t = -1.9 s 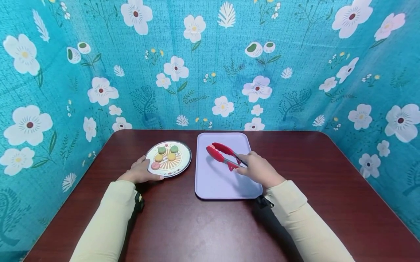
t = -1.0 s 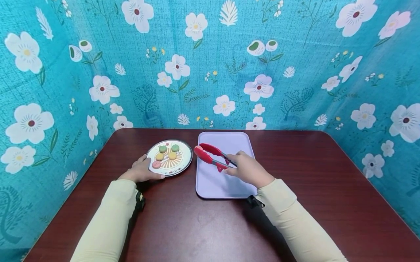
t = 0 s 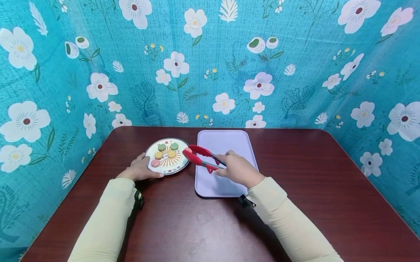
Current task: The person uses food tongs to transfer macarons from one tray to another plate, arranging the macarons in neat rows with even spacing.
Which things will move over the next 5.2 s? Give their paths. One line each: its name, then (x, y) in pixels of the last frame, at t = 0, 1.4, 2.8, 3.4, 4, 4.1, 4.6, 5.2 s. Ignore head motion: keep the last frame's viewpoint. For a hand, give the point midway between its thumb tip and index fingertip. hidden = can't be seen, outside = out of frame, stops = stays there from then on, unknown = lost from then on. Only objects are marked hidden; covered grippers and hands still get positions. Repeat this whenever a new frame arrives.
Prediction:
red-tipped food tongs: (205, 158) (195, 165) (186, 166) (186, 165) (186, 165) (185, 165) (186, 165) (193, 163)
pink macaron: (188, 150) (178, 158) (171, 161) stops
right hand: (218, 166) (209, 174) (200, 173) (200, 175) (199, 176) (199, 177) (200, 176) (207, 171)

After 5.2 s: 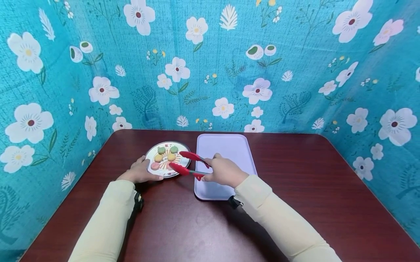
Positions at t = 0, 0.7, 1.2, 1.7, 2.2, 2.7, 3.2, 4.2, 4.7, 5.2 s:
red-tipped food tongs: (193, 165) (208, 161) (221, 159) (228, 156) (237, 157) (246, 156) (254, 156) (268, 157) (275, 158) (280, 159)
right hand: (207, 173) (220, 170) (234, 168) (242, 166) (252, 165) (260, 165) (267, 165) (281, 169) (286, 169) (289, 170)

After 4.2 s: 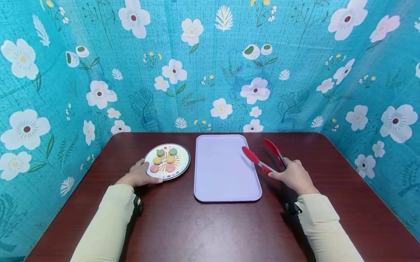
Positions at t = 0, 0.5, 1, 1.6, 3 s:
red-tipped food tongs: (267, 157) (274, 158) (279, 158) (285, 156) hidden
right hand: (280, 168) (285, 169) (288, 170) (295, 168) unknown

